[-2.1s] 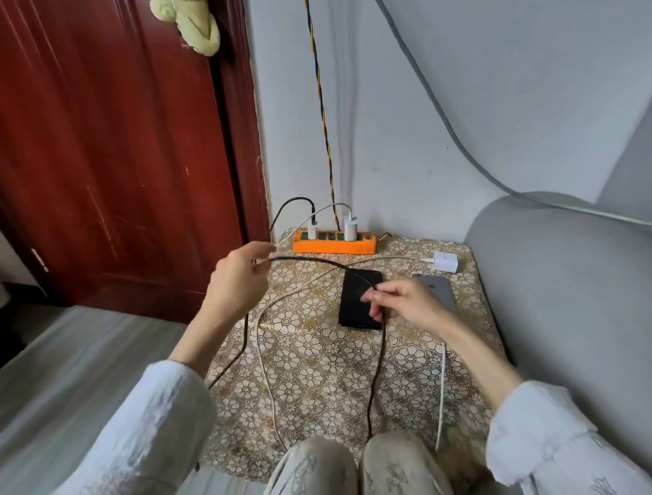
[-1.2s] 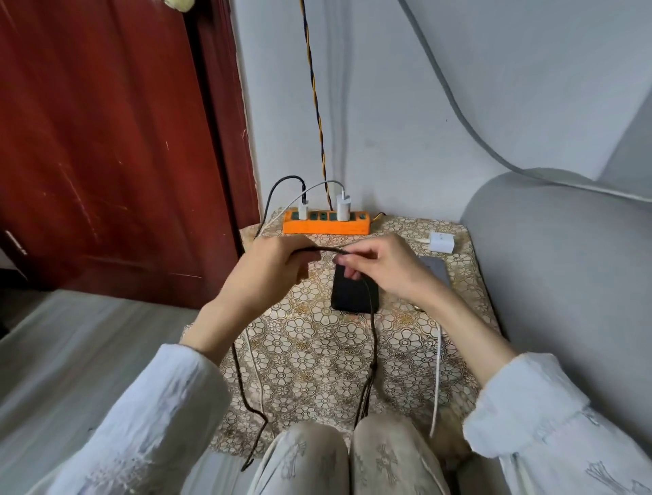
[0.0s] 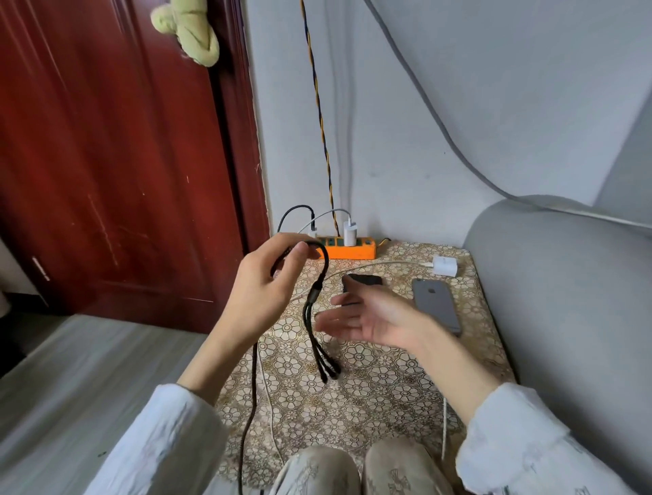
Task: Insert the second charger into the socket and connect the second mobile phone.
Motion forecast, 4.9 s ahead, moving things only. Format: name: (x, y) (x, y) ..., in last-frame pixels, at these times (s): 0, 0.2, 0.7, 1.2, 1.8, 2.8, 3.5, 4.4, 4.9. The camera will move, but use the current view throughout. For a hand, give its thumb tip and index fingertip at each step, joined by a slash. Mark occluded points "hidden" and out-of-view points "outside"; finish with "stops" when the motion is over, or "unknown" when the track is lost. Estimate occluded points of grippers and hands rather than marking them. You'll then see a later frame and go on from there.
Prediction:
black multi-head charging cable: (317, 288) (319, 287) (365, 279) (363, 345) (350, 363) (304, 386) (276, 413) (281, 373) (281, 379)
black phone: (362, 286) (362, 286) (362, 286) (362, 286) (362, 286) (362, 286) (358, 305) (341, 285) (339, 292)
left hand: (303, 240)/(319, 246) (311, 266)/(322, 282) (302, 270)/(321, 299) (319, 287)/(333, 302) (339, 273)/(345, 285) (306, 298)/(317, 293) (278, 327)/(285, 325) (312, 307)/(317, 316) (310, 311)/(315, 313)
right hand: (336, 279)/(326, 306) (322, 273)/(311, 279) (348, 248)/(351, 225) (352, 324)/(343, 298) (341, 327)/(341, 330) (341, 306)/(379, 294) (328, 300)/(371, 289) (336, 264)/(348, 279) (333, 266)/(345, 286)

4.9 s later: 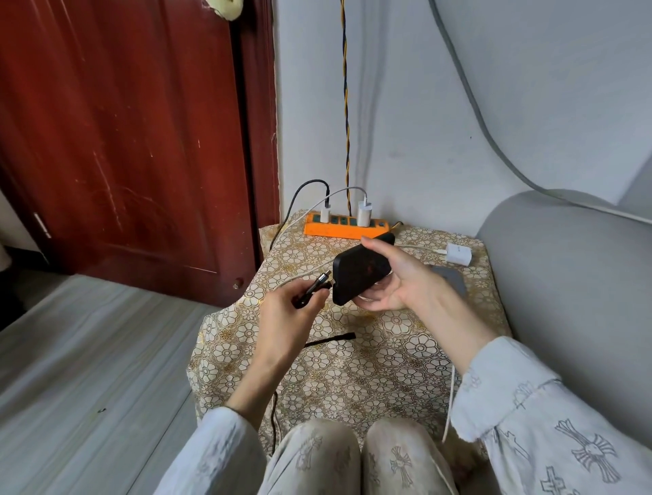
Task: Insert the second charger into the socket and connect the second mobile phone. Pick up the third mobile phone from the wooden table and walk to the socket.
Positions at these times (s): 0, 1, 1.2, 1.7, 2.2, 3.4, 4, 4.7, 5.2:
black multi-head charging cable: (290, 352) (293, 349) (292, 349) (294, 354) (314, 399) (396, 397) stops
black phone: (363, 268) (361, 271) (359, 271) (353, 271) (381, 262) (411, 292) (411, 263) hidden hidden
left hand: (326, 287)/(331, 289) (323, 291)/(323, 292) (320, 292)/(321, 290) (320, 298)/(317, 295) (316, 320)/(312, 324) (359, 276)/(354, 251) (348, 260)/(346, 256) unknown
right hand: (351, 243)/(361, 266) (349, 245)/(360, 268) (348, 245)/(357, 267) (336, 256)/(349, 270) (360, 253)/(375, 258) (382, 259)/(397, 248) (385, 236)/(393, 232) unknown

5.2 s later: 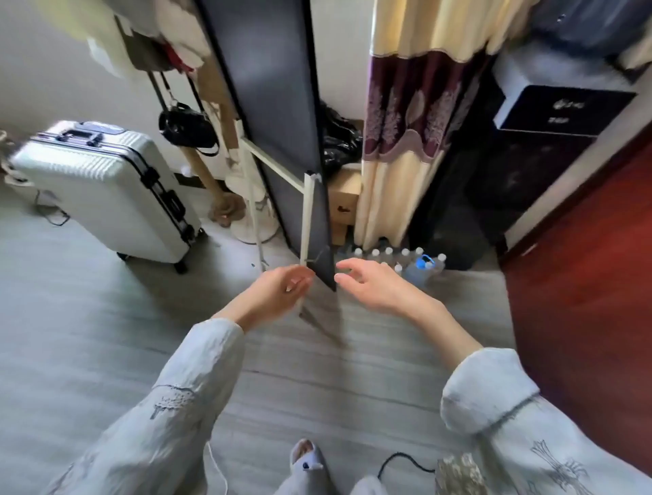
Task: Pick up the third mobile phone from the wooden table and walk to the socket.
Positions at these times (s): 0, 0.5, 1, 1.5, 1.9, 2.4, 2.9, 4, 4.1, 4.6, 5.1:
blue phone: hidden outside outside outside outside outside outside outside outside outside (15, 210)
left hand: (310, 278)/(316, 273) (52, 229)/(65, 225) outside outside outside outside outside outside outside outside (22, 192)/(25, 195)
right hand: (334, 274)/(333, 264) (83, 207)/(87, 203) outside outside outside outside outside outside outside outside outside/(13, 213)

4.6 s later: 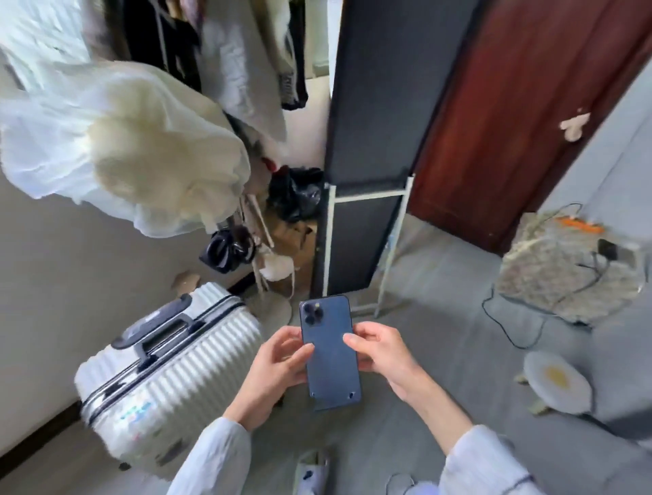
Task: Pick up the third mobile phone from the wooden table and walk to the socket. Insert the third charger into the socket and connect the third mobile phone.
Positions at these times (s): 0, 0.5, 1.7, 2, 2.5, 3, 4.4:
blue phone: (330, 352) (467, 253) (592, 181) (601, 187) (608, 218) (583, 230) (563, 218)
white charger plug: hidden (635, 247) (635, 247) (635, 247) (635, 247) (625, 245) (587, 217)
white charging cable: hidden (551, 269) (551, 269) (551, 269) (551, 269) (551, 269) (537, 274)
left hand: (314, 346)/(316, 343) (456, 244)/(458, 244) (585, 178)/(586, 177) (594, 183)/(594, 184) (600, 216)/(600, 215) (576, 228)/(574, 228) (556, 219)/(557, 216)
right hand: (342, 336)/(338, 337) (486, 248)/(477, 249) (641, 191)/(636, 190) outside/(648, 201) (647, 238)/(645, 239) (629, 245)/(627, 242) (588, 218)/(585, 215)

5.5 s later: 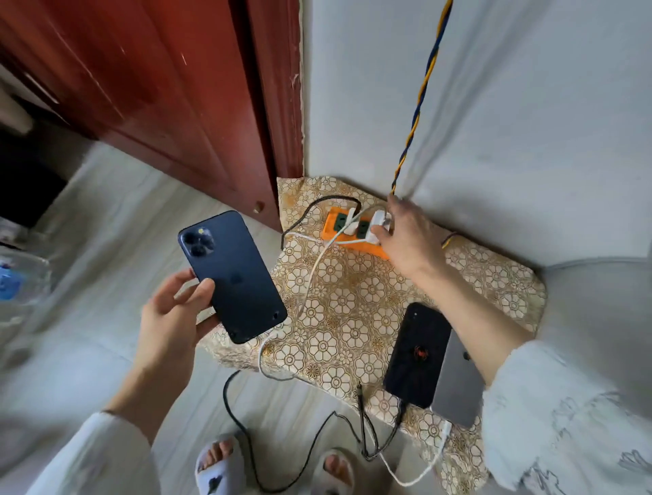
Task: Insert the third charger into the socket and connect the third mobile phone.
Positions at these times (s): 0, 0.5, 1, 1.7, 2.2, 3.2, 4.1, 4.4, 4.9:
blue phone: (232, 277) (205, 303) (263, 309) (295, 329) stops
white charging cable: (306, 296) (296, 262) (324, 253) (322, 243) (293, 223) (294, 258) (310, 312) (315, 324) (310, 362)
left hand: (208, 280)/(213, 271) (184, 301)/(188, 298) (248, 297)/(254, 302) (289, 393)/(304, 376) (162, 375)/(188, 374) (175, 405)/(184, 407) outside outside/(244, 480) (271, 383)/(277, 385)
right hand: (375, 225)/(387, 199) (276, 308)/(277, 312) (326, 296)/(313, 312) (337, 349)/(318, 362) (270, 430)/(259, 427) (283, 436)/(280, 424) (346, 426)/(344, 420) (329, 447)/(343, 411) (343, 424)/(330, 419)

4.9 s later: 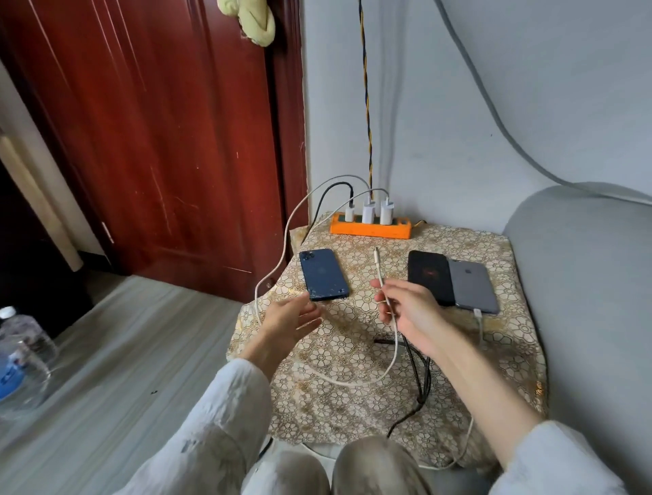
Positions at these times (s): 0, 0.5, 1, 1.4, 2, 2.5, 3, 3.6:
blue phone: (324, 274) (328, 289) (296, 267) (303, 269) (307, 267) (311, 267) (330, 277) (374, 267)
white charging cable: (341, 384) (348, 393) (323, 415) (318, 412) (319, 411) (318, 414) (312, 405) (312, 405)
left hand: (311, 296)/(317, 305) (327, 308)/(327, 312) (306, 297)/(307, 296) (314, 299)/(315, 297) (317, 296)/(318, 297) (318, 298)/(316, 302) (325, 302)/(328, 304) (365, 273)/(359, 279)
right hand: (380, 290)/(367, 288) (368, 308)/(360, 307) (349, 318)/(343, 339) (343, 316)/(337, 339) (345, 317)/(342, 341) (342, 317)/(341, 340) (357, 309)/(350, 324) (431, 281)/(431, 267)

